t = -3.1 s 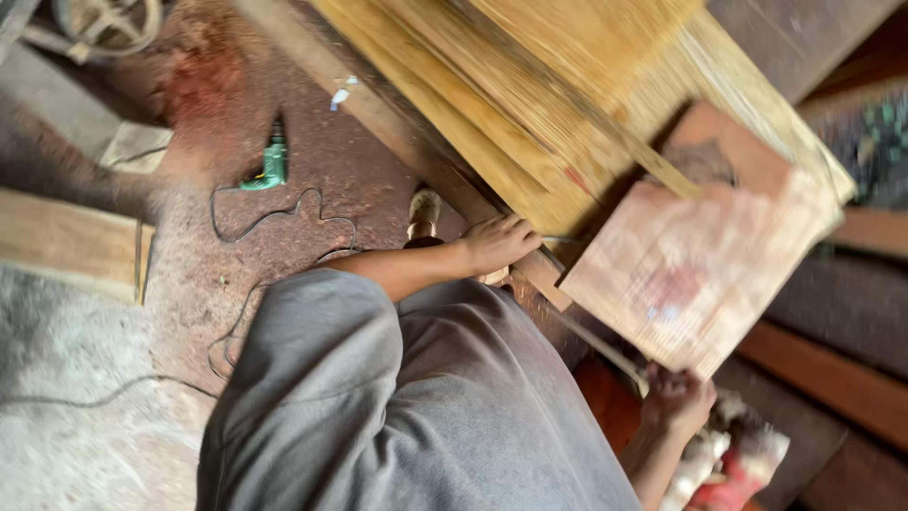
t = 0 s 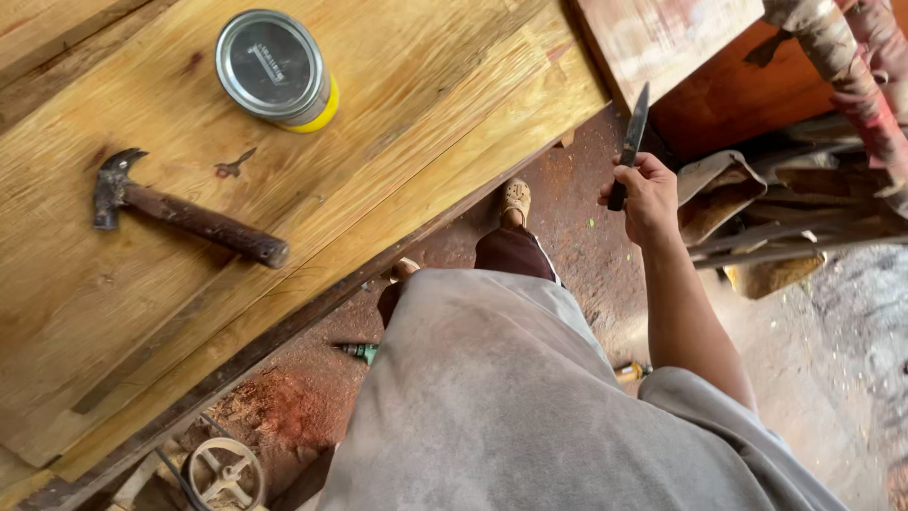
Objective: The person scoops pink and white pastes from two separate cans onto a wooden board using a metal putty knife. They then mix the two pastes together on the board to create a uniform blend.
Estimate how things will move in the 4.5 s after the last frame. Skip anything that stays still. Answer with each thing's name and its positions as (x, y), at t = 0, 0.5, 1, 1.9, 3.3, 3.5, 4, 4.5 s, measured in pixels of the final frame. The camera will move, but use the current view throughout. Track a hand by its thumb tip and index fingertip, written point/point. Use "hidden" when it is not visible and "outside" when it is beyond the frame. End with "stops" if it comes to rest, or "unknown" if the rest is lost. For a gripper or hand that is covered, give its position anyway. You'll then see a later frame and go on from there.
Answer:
metal putty knife: (631, 142) (391, 59) (407, 54) (438, 44) (441, 52) (421, 111) hidden hidden
blue epoxy can: hidden (365, 235) (316, 201) (347, 114) (334, 131) (340, 134) (375, 137) (379, 137)
metal lid of blue can: hidden (341, 249) (299, 209) (340, 112) (273, 194) (314, 173) (380, 171) hidden
long thin wooden strip: (319, 202) (319, 202) (169, 235) (183, 185) stops
right hand: (619, 171)/(617, 166) (426, 95)/(411, 55) (318, 29)/(333, 17) (400, 73)/(408, 59) (457, 96)/(448, 77) (456, 116)/(448, 116) (456, 117)/(446, 117) (446, 135)/(442, 125)

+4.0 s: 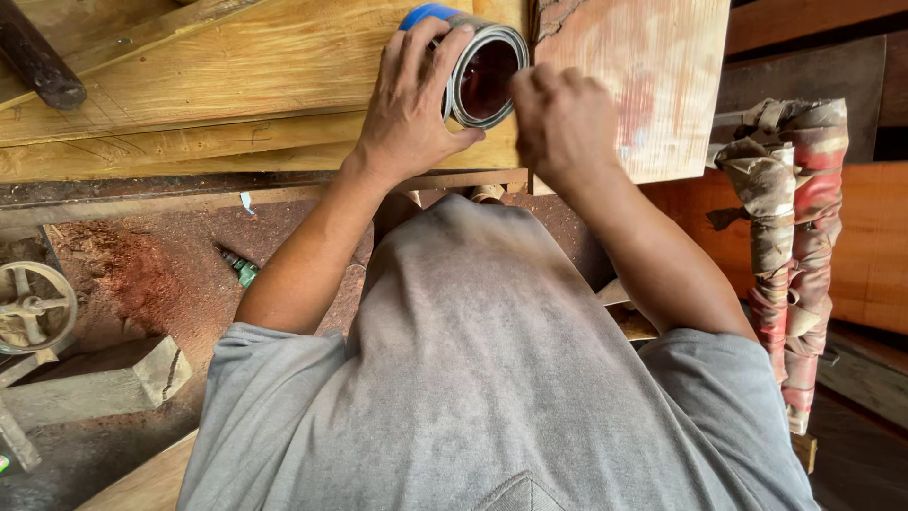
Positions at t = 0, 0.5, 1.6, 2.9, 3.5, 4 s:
metal putty knife: hidden hidden (515, 93) (526, 85) (632, 126) (641, 125)
blue epoxy can: (465, 64) (470, 66) (455, 49) (463, 54) (464, 54) (457, 58)
metal lid of blue can: (447, 99) hidden (408, 83) (421, 80) (411, 82) (407, 92)
left hand: (475, 135)/(468, 29) (476, 147)/(496, 64) (455, 119)/(425, 2) (459, 121)/(439, 4) (445, 126)/(433, 7) (441, 127)/(429, 14)
right hand: (539, 98)/(529, 93) (520, 108)/(523, 97) (511, 122)/(524, 102) (531, 123)/(533, 100) (633, 154)/(640, 129) (642, 157)/(652, 122)

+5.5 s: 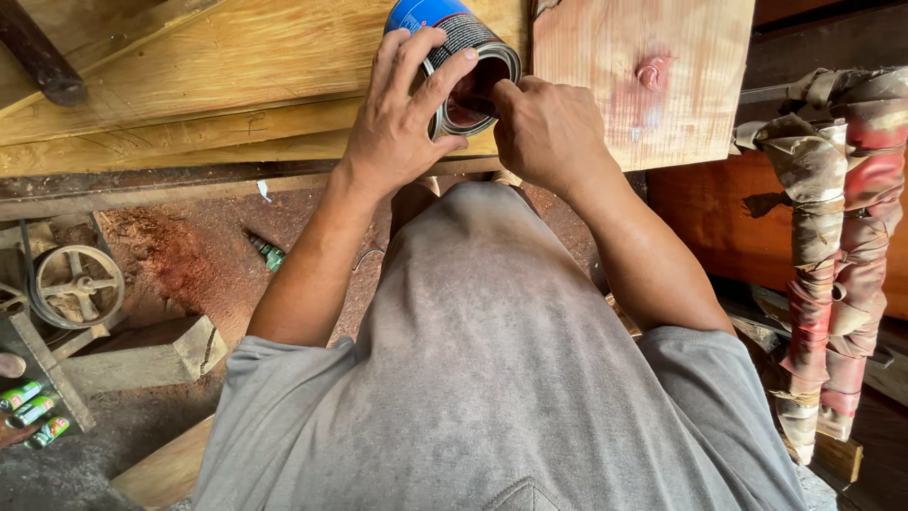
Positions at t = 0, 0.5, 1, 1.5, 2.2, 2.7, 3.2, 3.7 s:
metal putty knife: (482, 104) (472, 105) (507, 80) (520, 95) (509, 84) (510, 87) (503, 99) (549, 92)
blue epoxy can: (457, 60) (460, 58) (452, 54) (452, 54) (454, 52) (457, 49) (456, 46) (443, 44)
metal lid of blue can: hidden (427, 108) (406, 89) (397, 84) (398, 82) (400, 78) (398, 77) (384, 75)
left hand: (463, 143)/(470, 56) (461, 142)/(459, 42) (452, 125)/(424, 5) (443, 127)/(424, 0) (441, 127)/(426, 1) (445, 124)/outside (444, 119)/outside (427, 115)/outside
right hand: (505, 115)/(509, 107) (496, 119)/(500, 113) (521, 105)/(524, 100) (523, 131)/(522, 113) (533, 116)/(516, 111) (518, 123)/(514, 88) (526, 114)/(507, 112) (580, 120)/(559, 106)

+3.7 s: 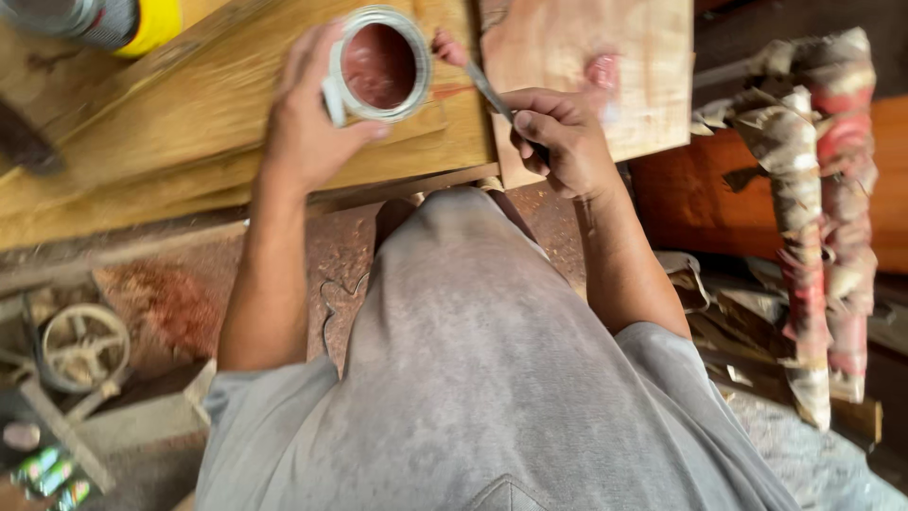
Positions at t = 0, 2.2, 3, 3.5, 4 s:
metal putty knife: (491, 95) (672, 165) (672, 166) (672, 162) (649, 150)
blue epoxy can: (379, 65) (546, 80) stops
metal lid of blue can: (333, 102) hidden (378, 52) (378, 52) hidden
left hand: (383, 134)/(332, 21) (579, 97)/(565, 57) unknown
right hand: (524, 116)/(503, 107) (653, 186)/(685, 170) (651, 209)/(669, 186) (665, 188)/(668, 175) (639, 190)/(656, 165)

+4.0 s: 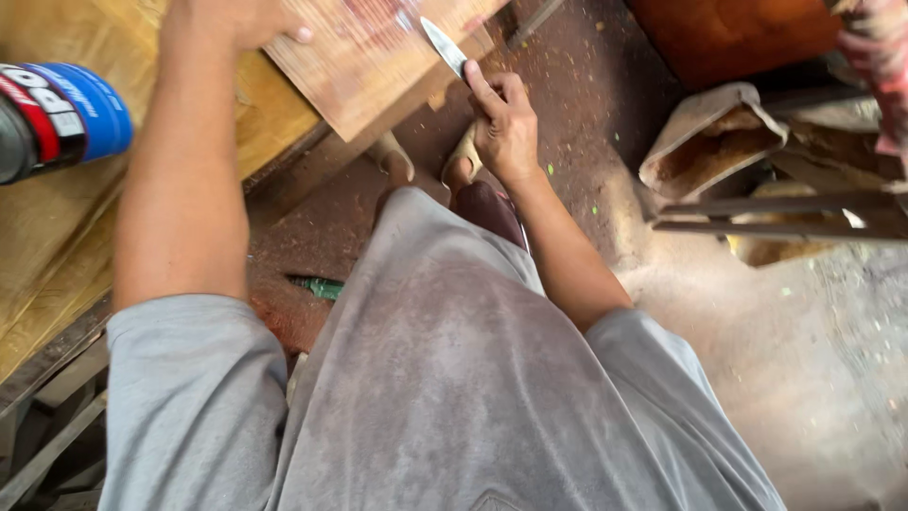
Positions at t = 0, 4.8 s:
metal putty knife: (448, 51) (374, 7)
left hand: (304, 34)/outside (287, 43)/outside
right hand: (477, 103)/(464, 68) (428, 42)/(400, 19)

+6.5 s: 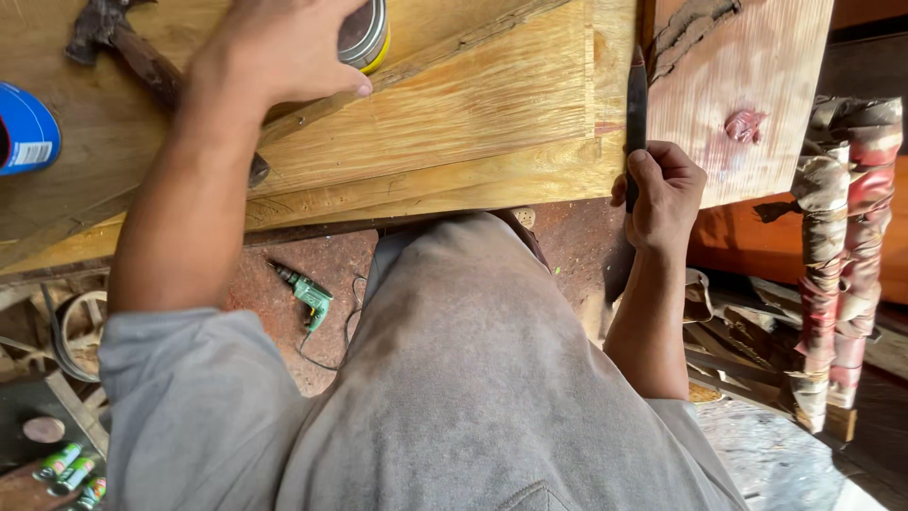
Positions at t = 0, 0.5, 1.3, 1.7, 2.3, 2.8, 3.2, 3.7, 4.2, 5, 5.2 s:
metal putty knife: (636, 125) (720, 154) (734, 119) (716, 105) (695, 127) (691, 117) (744, 179) (712, 202) (684, 224) (733, 183) (740, 189)
yellow epoxy can: (362, 37) (468, 53) (673, 84) (714, 95) (801, 109) outside outside outside outside outside (656, 141)
metal lid of yellow can: (356, 26) (457, 46) (613, 78) (619, 88) (630, 94) (619, 87) outside outside hidden hidden hidden
right hand: (639, 150)/(630, 151) (673, 163)/(695, 139) (676, 107)/(672, 104) (668, 102)/(664, 109) (659, 115)/(645, 117) (652, 116)/(639, 120) (716, 203)/(720, 189) (688, 226)/(711, 209) (676, 241)/(683, 223) (720, 211)/(724, 197) (718, 220)/(725, 200)

